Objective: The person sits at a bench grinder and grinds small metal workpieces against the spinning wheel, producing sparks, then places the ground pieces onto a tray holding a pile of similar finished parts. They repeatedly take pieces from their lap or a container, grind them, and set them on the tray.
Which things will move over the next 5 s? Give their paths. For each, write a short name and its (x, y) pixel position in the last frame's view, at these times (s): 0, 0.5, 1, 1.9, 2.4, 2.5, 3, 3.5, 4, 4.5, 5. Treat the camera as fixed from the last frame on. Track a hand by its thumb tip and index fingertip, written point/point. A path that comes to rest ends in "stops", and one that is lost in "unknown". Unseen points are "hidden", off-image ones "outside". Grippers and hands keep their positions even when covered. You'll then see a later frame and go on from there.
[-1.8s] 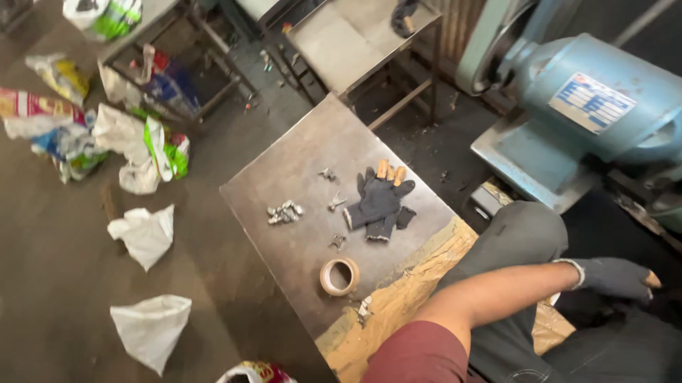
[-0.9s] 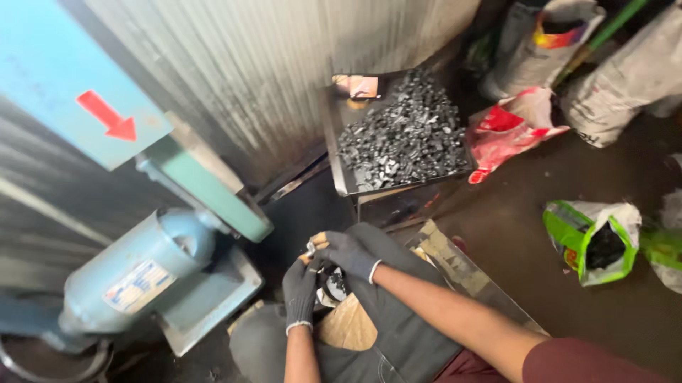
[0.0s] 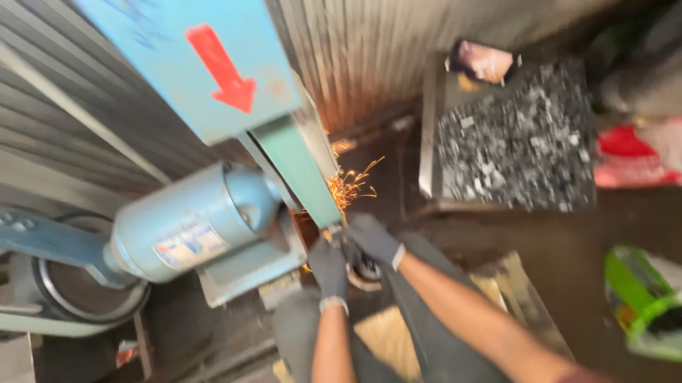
small metal workpiece: (335, 230) (335, 230) (344, 217) (338, 226) (351, 222) (349, 231) (340, 230) (338, 227) (346, 218) hidden hidden
left hand: (335, 240)/(335, 235) (339, 240)/(336, 243) (344, 233)/(338, 227) (336, 234)/(338, 235) (341, 228)/(344, 227) (339, 234)/(343, 229) (336, 239)/(333, 240) (338, 235)/(338, 240) (343, 231)/(341, 234) (381, 254)/(376, 248) (370, 255)/(363, 245)
right hand: (343, 231)/(341, 230) (344, 230)/(340, 231) (352, 227)/(350, 224) (348, 226)/(349, 228) (358, 224)/(355, 215) (358, 227)/(353, 214) (349, 231)/(348, 232) (345, 224)/(341, 223) (363, 212)/(360, 207) (441, 164)/(446, 153) (377, 238)/(375, 218)

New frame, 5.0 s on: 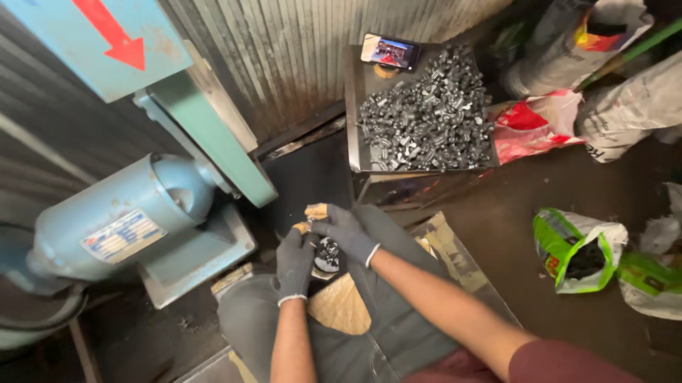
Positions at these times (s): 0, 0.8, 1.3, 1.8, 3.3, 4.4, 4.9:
small metal workpiece: (310, 222) (280, 219) (281, 216) (288, 213) (287, 219) (284, 207) hidden
left hand: (315, 235)/(307, 228) (279, 227)/(279, 229) (284, 224)/(284, 229) (285, 217)/(280, 214) (282, 228)/(273, 220) (286, 218)/(285, 217) (321, 226)/(320, 222)
right hand: (318, 218)/(315, 201) (289, 223)/(285, 223) (288, 213)/(284, 209) (297, 219)/(295, 211) (296, 219)/(292, 221) (302, 202)/(299, 200) (383, 150)/(383, 147)

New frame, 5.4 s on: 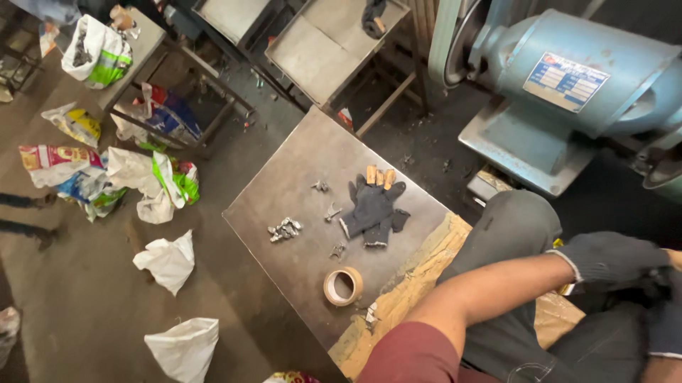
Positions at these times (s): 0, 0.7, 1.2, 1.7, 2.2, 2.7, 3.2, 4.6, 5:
small metal workpiece: hidden (625, 223) (606, 221) (650, 218) (634, 236) (638, 222) (635, 225) hidden hidden
left hand: (681, 276)/outside (625, 229)/(620, 224) (587, 231)/(572, 234) (661, 225)/(641, 220) (625, 232)/(622, 229) (627, 217)/(623, 219) (638, 226)/(645, 211) (619, 238)/(619, 229) (642, 281)/(635, 277)
right hand: (653, 283)/(650, 268) (627, 222)/(618, 218) (576, 246)/(578, 249) (649, 235)/(647, 234) (642, 232)/(633, 230) (644, 233)/(639, 230) (625, 235)/(622, 221) outside outside

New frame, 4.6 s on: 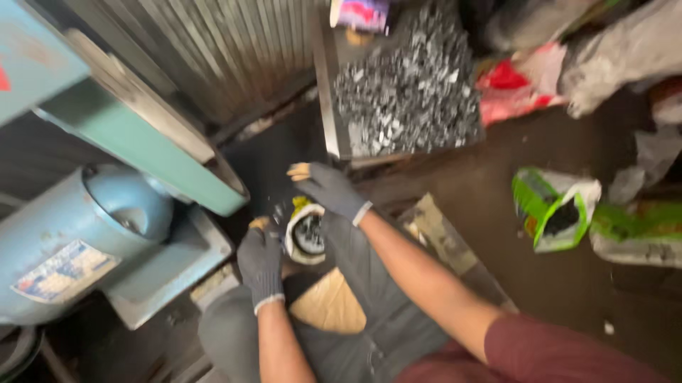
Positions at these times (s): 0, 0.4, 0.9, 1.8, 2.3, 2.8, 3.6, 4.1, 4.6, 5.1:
small metal workpiece: hidden hidden hidden (291, 212) (263, 214) (257, 210) (266, 217) (252, 210) (266, 211) (252, 210)
left hand: (270, 225)/(264, 218) (308, 222)/(306, 219) (313, 227)/(308, 227) (295, 226)/(296, 221) (265, 225)/(262, 221) (254, 207)/(257, 219) (270, 225)/(258, 220) (249, 220)/(251, 219) (253, 222)/(256, 217) (249, 223)/(249, 226)
right hand: (302, 180)/(296, 170) (345, 135)/(349, 121) (328, 126)/(338, 108) (300, 209)/(291, 199) (268, 223)/(264, 217) (262, 210)/(259, 208) (273, 212)/(270, 201) (266, 207)/(264, 208) (270, 206)/(260, 194) (262, 214)/(262, 211)

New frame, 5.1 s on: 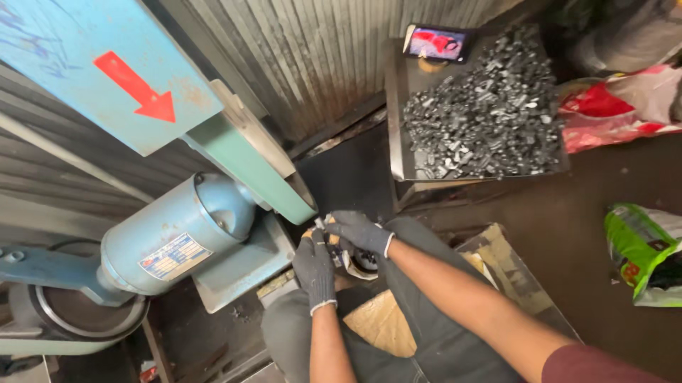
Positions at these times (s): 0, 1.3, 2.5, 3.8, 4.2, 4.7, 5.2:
small metal workpiece: hidden hidden hidden (334, 230) (316, 229) (325, 225) (328, 226)
left hand: (316, 235)/(316, 238) (351, 240)/(345, 233) (378, 253)/(370, 250) (337, 245)/(336, 238) (318, 241)/(317, 241) (328, 234)/(327, 239) (329, 227)/(320, 222)
right hand: (328, 228)/(328, 225) (391, 178)/(394, 163) (437, 159)/(445, 145) (341, 249)/(335, 236) (328, 235)/(326, 232) (328, 226)/(330, 228) (339, 229)/(333, 220)

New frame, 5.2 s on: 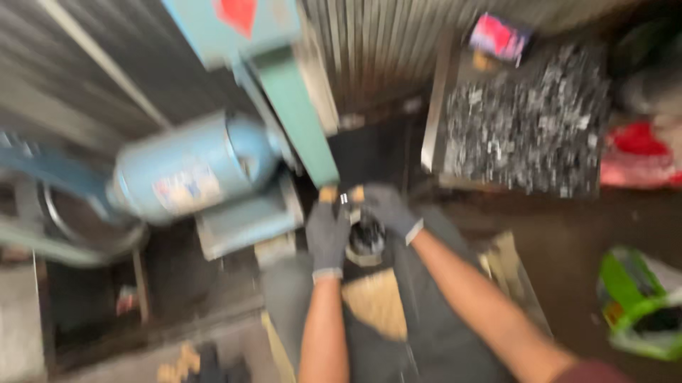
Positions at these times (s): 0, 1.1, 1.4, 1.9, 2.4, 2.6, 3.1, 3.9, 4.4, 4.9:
small metal workpiece: hidden hidden hidden hidden hidden hidden hidden (368, 217) (352, 202) (337, 196)
left hand: (345, 199)/(337, 192) (338, 199)/(343, 198) (340, 207)/(334, 193) (331, 197)/(336, 200) (344, 197)/(339, 209) (339, 200)/(339, 199) (381, 220)/(376, 219) (373, 228)/(369, 210) (349, 215)/(348, 205) (333, 200)/(332, 201)
right hand: (353, 204)/(349, 194) (356, 196)/(357, 186) (351, 203)/(347, 200) (344, 197)/(342, 194) (357, 185)/(353, 190) (365, 189)/(361, 182) (461, 162)/(470, 159) (380, 206)/(373, 196) (352, 218)/(345, 199) (337, 196)/(338, 196)

